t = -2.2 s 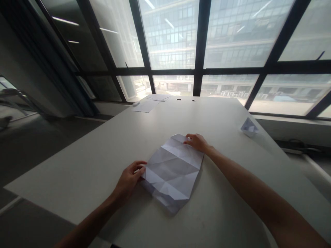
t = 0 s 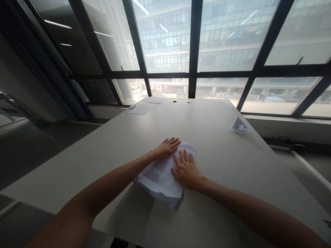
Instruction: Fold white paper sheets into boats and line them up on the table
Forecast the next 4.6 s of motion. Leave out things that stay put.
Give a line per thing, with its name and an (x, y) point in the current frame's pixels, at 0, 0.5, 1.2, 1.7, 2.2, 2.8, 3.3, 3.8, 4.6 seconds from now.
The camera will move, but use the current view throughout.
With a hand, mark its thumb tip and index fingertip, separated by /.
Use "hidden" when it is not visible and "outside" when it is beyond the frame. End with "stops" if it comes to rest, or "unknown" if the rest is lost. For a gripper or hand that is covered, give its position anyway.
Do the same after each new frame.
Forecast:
creased white paper sheet: (167, 172) (168, 161) (167, 155) (162, 151) (159, 158) stops
white origami paper (boat / creased sheet): (239, 127) (239, 127) (239, 127) (240, 126) (234, 128) (210, 133) (199, 142) (204, 150) (204, 150)
left hand: (177, 148)/(181, 142) (175, 140)/(178, 134) (187, 138)/(186, 134) (180, 136)/(182, 132) (179, 143)/(183, 144) (190, 137)/(192, 138) (195, 139)/(196, 136) (203, 146)/(203, 144) (199, 137)/(198, 136)
right hand: (170, 172)/(173, 157) (163, 187)/(161, 167) (173, 195)/(168, 178) (239, 132)/(241, 125) (234, 134)/(232, 133) (211, 141)/(209, 141) (205, 146)/(203, 147) (209, 143)/(207, 145) (214, 139)/(213, 143)

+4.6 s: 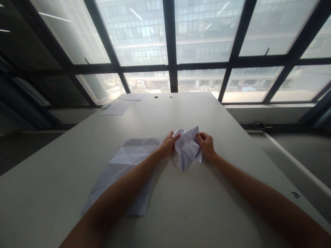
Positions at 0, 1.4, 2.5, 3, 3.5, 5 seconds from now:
white origami paper (boat / creased sheet): (187, 147) (184, 135) (199, 160) (195, 163) (194, 158) (194, 153)
left hand: (181, 134)/(180, 133) (173, 130)/(172, 128) (180, 138)/(184, 138) (190, 155)/(192, 140) (188, 149)/(189, 139) (187, 147)/(186, 137)
right hand: (196, 134)/(195, 138) (203, 128)/(204, 127) (206, 135)/(204, 133) (190, 146)/(189, 137) (201, 138)/(204, 132) (196, 142)/(198, 134)

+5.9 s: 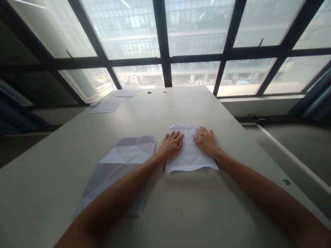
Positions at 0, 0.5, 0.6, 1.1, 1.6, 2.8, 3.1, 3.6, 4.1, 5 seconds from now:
right hand: (195, 136)/(197, 130) (188, 140)/(186, 132) (188, 141)/(186, 133) (195, 137)/(196, 130) (187, 141)/(184, 132) (194, 136)/(194, 130) (187, 143)/(182, 134) (191, 140)/(189, 133) (197, 135)/(198, 128) (193, 137)/(192, 132)

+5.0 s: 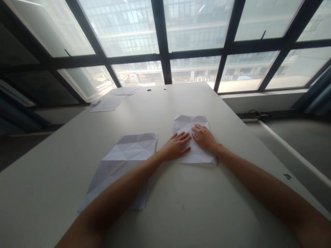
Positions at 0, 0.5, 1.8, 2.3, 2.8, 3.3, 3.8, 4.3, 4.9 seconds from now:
white origami paper (boat / creased sheet): (193, 141) (187, 135) (187, 143) (188, 143) (186, 147) (186, 149) (186, 153) stops
left hand: (190, 148)/(192, 137) (180, 138)/(186, 134) (186, 143)/(186, 132) stops
right hand: (193, 134)/(192, 129) (186, 141)/(184, 133) (188, 139)/(184, 132) (196, 132)/(196, 125) (187, 141)/(183, 132) (193, 134)/(193, 128) (188, 139)/(184, 132) (194, 133)/(194, 127) (187, 140)/(184, 131)

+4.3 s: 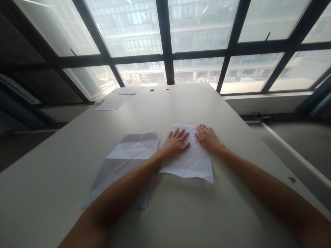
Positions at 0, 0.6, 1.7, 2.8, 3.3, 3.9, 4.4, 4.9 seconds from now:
right hand: (196, 134)/(197, 128) (190, 141)/(187, 131) (193, 137)/(190, 128) (199, 136)/(192, 126) stops

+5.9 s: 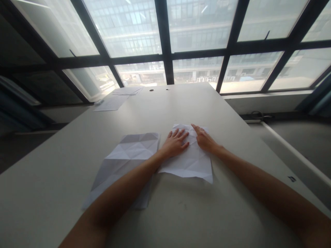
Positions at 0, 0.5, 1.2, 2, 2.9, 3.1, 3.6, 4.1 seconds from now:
white origami paper (boat / creased sheet): (188, 152) (188, 152) (187, 152) (188, 150) (188, 148) (188, 147) (188, 148) (189, 145)
right hand: (199, 136)/(192, 125) (199, 136)/(191, 126) (195, 135)/(195, 128) (201, 135)/(194, 125) (198, 139)/(186, 129) (198, 139)/(187, 127) (195, 138)/(186, 128) (195, 136)/(190, 130)

